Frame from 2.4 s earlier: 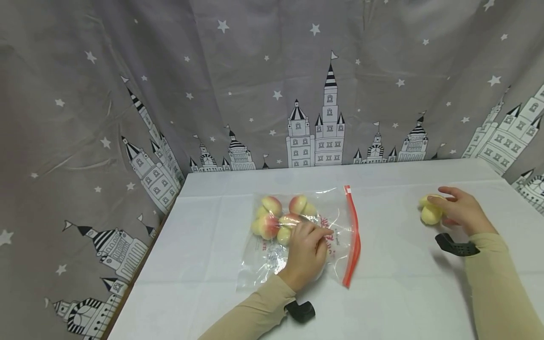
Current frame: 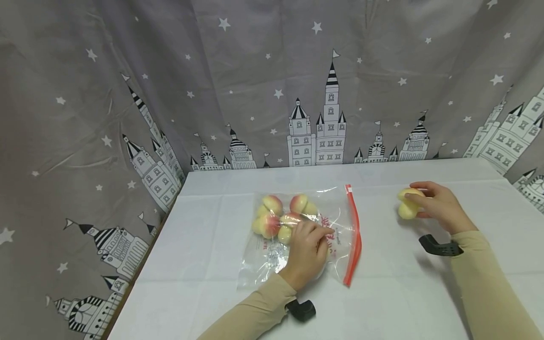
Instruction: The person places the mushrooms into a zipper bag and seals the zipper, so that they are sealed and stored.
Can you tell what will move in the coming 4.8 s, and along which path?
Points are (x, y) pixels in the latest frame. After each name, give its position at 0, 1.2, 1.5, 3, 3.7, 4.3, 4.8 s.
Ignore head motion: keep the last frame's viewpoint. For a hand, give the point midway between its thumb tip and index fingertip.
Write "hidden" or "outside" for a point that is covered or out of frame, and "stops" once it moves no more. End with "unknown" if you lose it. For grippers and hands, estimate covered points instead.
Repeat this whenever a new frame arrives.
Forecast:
yellow toy mushroom: (410, 203) (374, 215) (366, 221) (340, 227) (335, 228) (327, 225) (320, 222)
right hand: (396, 190) (358, 204) (350, 209) (330, 215) (330, 222) (327, 225) (319, 230)

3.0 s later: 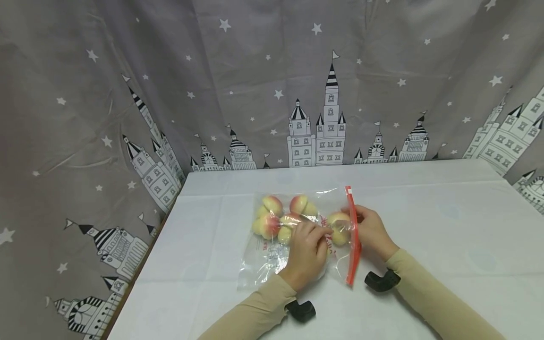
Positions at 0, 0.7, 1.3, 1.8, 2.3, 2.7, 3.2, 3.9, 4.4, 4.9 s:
yellow toy mushroom: (340, 228) (334, 229) (326, 225) (320, 222) (318, 221) stops
left hand: (316, 234) (316, 235) (317, 235) (317, 234) (317, 234) (320, 237) (323, 241) (321, 238) (321, 238) (326, 240)
right hand: (330, 216) (330, 223) (327, 225) (319, 231) (317, 232) (318, 236) (318, 241) (338, 257) (342, 258) (361, 235)

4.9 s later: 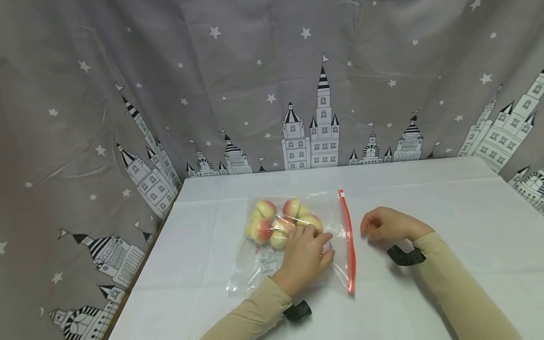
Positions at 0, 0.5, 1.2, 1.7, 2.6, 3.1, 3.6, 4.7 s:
left hand: (320, 242) (322, 242) (326, 198) (327, 198) (325, 204) stops
right hand: (356, 237) (356, 226) (340, 200) (335, 200) (332, 200) (331, 202) (332, 204) (336, 217)

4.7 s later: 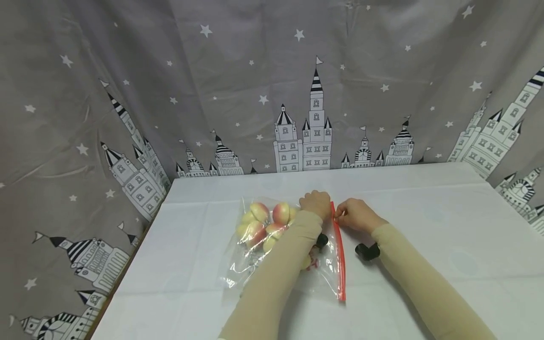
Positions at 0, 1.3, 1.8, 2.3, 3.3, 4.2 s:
right hand: (327, 220) (330, 243) (331, 252) (331, 262) (336, 276) unknown

